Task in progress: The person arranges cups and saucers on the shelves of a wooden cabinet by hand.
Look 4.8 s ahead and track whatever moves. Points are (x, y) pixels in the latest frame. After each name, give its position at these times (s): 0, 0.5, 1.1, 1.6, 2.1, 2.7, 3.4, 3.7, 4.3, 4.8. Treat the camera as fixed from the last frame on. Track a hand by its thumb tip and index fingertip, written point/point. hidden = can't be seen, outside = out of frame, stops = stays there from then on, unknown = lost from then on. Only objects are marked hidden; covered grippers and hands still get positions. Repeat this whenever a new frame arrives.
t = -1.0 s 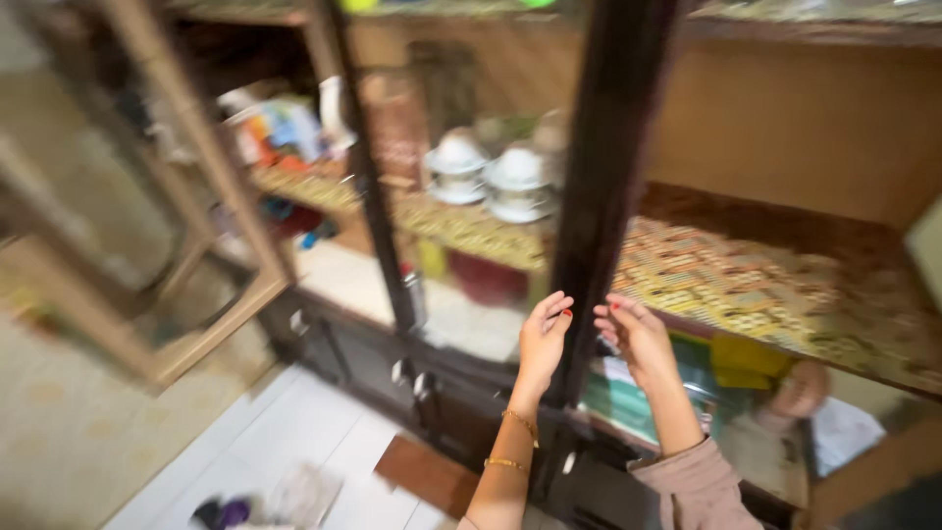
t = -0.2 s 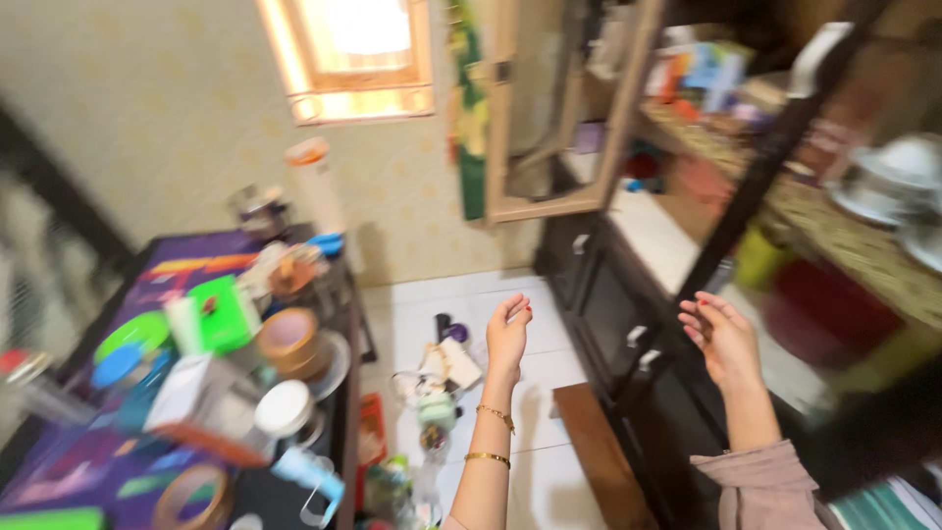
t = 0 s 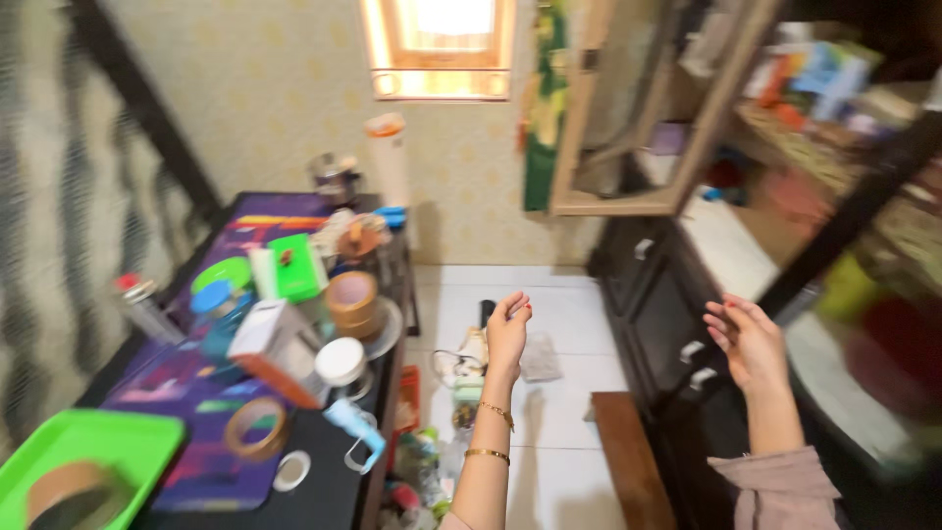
left hand: (526, 309)/(521, 293) (435, 321)/(426, 307) (376, 326)/(368, 314) (338, 334)/(329, 323) (294, 364)/(283, 356) (270, 402)/(258, 395) (271, 434)/(259, 431) (255, 456)/(240, 455) (269, 417)/(259, 413) (317, 355)/(312, 352)
right hand: (731, 308)/(727, 299) (624, 272)/(618, 264) (570, 262)/(566, 255) (524, 251)/(520, 246) (478, 247)/(473, 243) (455, 255)/(451, 252) (439, 250)/(433, 248) (419, 257)/(413, 256) (440, 251)/(435, 249) (493, 245)/(488, 243)

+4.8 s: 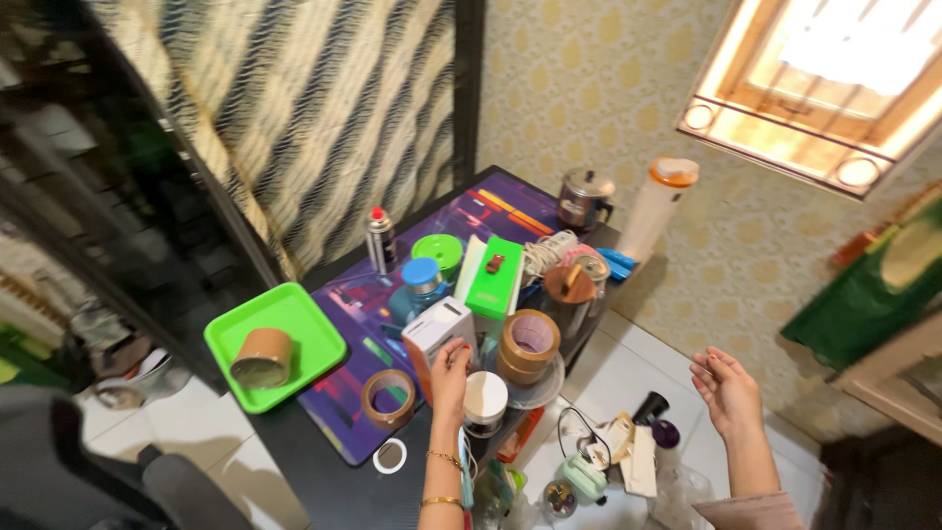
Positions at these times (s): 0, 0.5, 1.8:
left hand: (466, 349)/(464, 341) (507, 358)/(505, 349) (739, 459)/(742, 462)
right hand: (714, 357)/(709, 348) (771, 423)/(766, 412) outside

